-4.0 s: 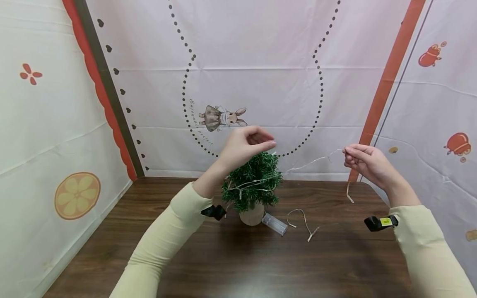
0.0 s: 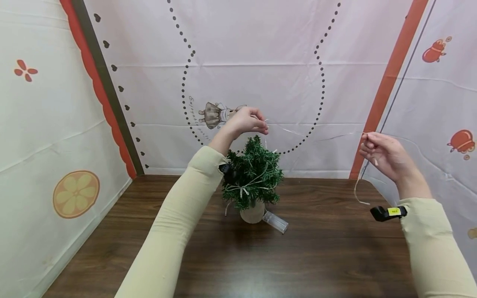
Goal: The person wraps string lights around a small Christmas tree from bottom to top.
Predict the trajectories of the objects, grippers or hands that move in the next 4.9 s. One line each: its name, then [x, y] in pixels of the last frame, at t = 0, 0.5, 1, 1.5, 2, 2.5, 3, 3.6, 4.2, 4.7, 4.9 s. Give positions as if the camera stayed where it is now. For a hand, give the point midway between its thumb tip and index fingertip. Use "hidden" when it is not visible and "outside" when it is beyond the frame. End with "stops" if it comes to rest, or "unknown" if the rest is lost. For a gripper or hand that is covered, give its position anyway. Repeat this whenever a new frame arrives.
left hand: [263, 125] [248, 126] [234, 131] [233, 131] [232, 129] [221, 129] [225, 137] [220, 153] [219, 164] [220, 148] [233, 133]
right hand: [365, 139] [359, 137] [350, 134] [343, 131] [341, 130] [344, 139] [349, 142] [335, 167] [335, 170] [342, 164] [342, 160]

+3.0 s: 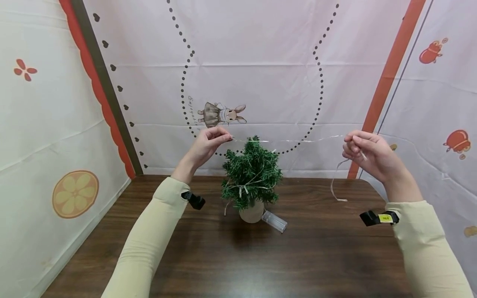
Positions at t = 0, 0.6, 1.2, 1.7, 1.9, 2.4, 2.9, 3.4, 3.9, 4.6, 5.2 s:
left hand: [224, 137] [220, 153] [219, 163] [220, 148] [233, 133] [285, 126] [314, 151] [301, 144] [280, 123] [279, 128] [258, 126]
right hand: [347, 141] [333, 166] [333, 170] [340, 164] [341, 159] [336, 153] [331, 149] [327, 149] [330, 150] [334, 148] [323, 144]

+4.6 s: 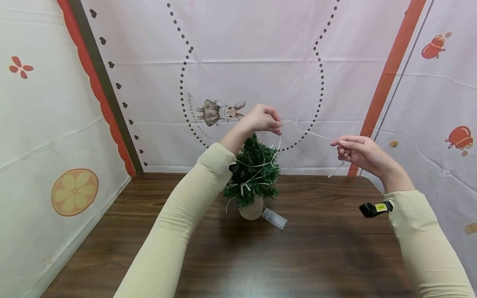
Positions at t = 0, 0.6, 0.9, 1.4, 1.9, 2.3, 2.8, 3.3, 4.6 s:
left hand: [279, 125] [258, 123] [250, 125] [241, 131] [239, 135] [241, 133] [235, 138] [236, 147] [238, 147]
right hand: [335, 146] [323, 141] [316, 138] [306, 136] [300, 136] [299, 135] [299, 142] [303, 149] [302, 152]

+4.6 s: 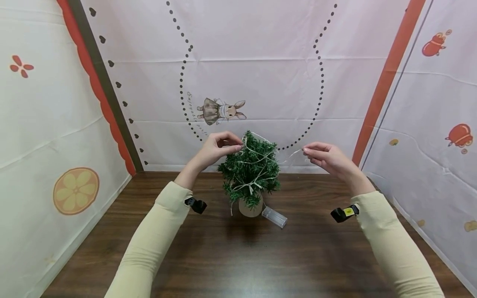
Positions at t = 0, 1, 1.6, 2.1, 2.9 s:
left hand: [237, 146] [226, 155] stops
right hand: [302, 151] [281, 152] [275, 154] [272, 158] [273, 163]

